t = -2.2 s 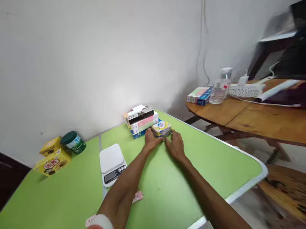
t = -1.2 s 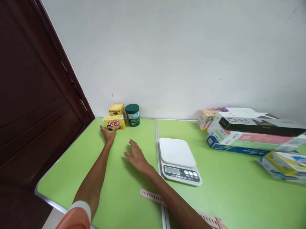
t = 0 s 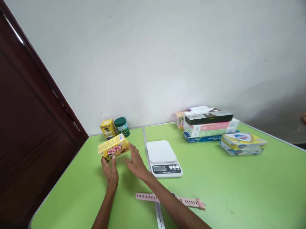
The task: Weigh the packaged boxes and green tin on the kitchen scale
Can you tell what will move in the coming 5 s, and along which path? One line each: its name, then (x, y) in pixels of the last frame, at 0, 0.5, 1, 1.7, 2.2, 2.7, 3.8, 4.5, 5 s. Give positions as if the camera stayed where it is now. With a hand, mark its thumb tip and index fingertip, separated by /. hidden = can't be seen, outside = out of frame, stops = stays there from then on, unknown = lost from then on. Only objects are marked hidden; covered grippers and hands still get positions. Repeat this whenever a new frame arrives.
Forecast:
long yellow snack box with red logo: (114, 147) (161, 147) (159, 147) (179, 142) (209, 139) stops
round green tin: (122, 127) (122, 127) (122, 127) (122, 127) (122, 127) (122, 127) (123, 139) (137, 141) (160, 141)
left hand: (113, 156)/(108, 153) (155, 159)/(146, 148) (135, 154)/(131, 149) (178, 164)/(163, 146) (216, 161)/(192, 143) (186, 150)/(171, 135) (130, 144)/(121, 138) (147, 153)/(136, 143) (168, 158)/(155, 143)
right hand: (127, 160)/(127, 143) (178, 159)/(175, 146) (190, 160)/(187, 152) (195, 153)/(198, 143) (212, 150)/(217, 143) (216, 154)/(215, 149) (127, 150)/(134, 143) (137, 150)/(145, 139) (164, 151)/(168, 141)

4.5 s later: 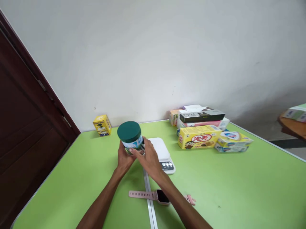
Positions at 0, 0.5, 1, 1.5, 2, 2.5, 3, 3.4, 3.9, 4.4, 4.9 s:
round green tin: (131, 138) (154, 139) (154, 140) (153, 139) (206, 148) (250, 148) (267, 151) hidden hidden hidden (259, 150)
yellow cube box printed COME ON: (102, 125) (102, 125) (102, 125) (102, 125) (102, 125) (102, 125) (102, 125) (102, 125) (103, 125) (102, 144) (131, 136)
left hand: (141, 151)/(130, 140) (162, 155)/(149, 140) (128, 144)/(123, 140) (161, 148)/(148, 134) (226, 166)/(202, 139) (278, 166)/(246, 139) (147, 147)/(138, 138) (112, 138)/(97, 137) (111, 131)/(101, 131) (112, 153)/(100, 153) (142, 148)/(127, 146)
right hand: (132, 148)/(139, 136) (159, 149)/(162, 139) (177, 147)/(173, 144) (155, 155)/(167, 139) (214, 165)/(231, 151) (255, 162)/(274, 150) (243, 165)/(277, 150) (118, 162)/(119, 151) (113, 148)/(112, 140) (112, 158)/(112, 146) (142, 158)/(142, 138)

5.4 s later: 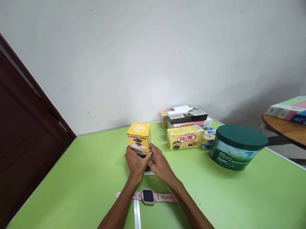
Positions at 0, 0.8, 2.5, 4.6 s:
left hand: (149, 153)/(135, 148) (114, 150)/(113, 148) (200, 184)/(186, 162) (131, 149)/(128, 144)
right hand: (149, 159)/(149, 143) (165, 161)/(163, 149) (211, 183)/(216, 168) (160, 159)/(160, 145)

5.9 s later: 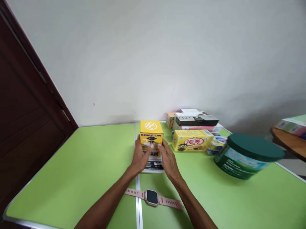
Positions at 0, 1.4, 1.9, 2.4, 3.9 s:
round green tin: (246, 156) (246, 156) (246, 156) (230, 154) (145, 138)
yellow cube box printed COME ON: (152, 137) (101, 121) stops
left hand: (152, 145)/(143, 137) (108, 128)/(98, 125) (190, 158)/(174, 136) (247, 176)/(215, 144) (128, 144)/(128, 144)
right hand: (160, 143)/(158, 136) (131, 151)/(130, 143) unknown

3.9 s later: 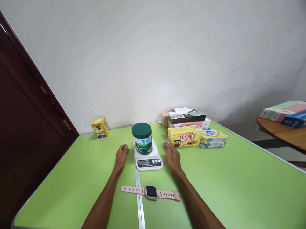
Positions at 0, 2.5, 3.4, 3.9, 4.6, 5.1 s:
long yellow snack box with red logo: (185, 136) (185, 136) (183, 133) (184, 134) (145, 138) (145, 140)
round green tin: (142, 139) (112, 125) stops
left hand: (127, 146)/(128, 146) (117, 131)/(111, 130) unknown
right hand: (168, 143)/(162, 145) (113, 136)/(114, 131) (198, 139)/(202, 134) (198, 135)/(201, 132) (159, 142)/(157, 136) (169, 144)/(165, 143)

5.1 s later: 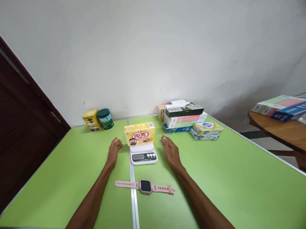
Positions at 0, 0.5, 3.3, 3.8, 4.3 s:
long yellow snack box with red logo: (140, 134) (140, 134) (93, 128) stops
yellow and white soap box pack: (207, 131) (207, 131) (204, 129) (190, 136) (138, 136)
left hand: (116, 139)/(117, 137) (131, 148)/(125, 137) unknown
right hand: (164, 138)/(160, 136) (150, 142)/(152, 136) (223, 127)/(208, 129) (206, 135)/(195, 133) unknown

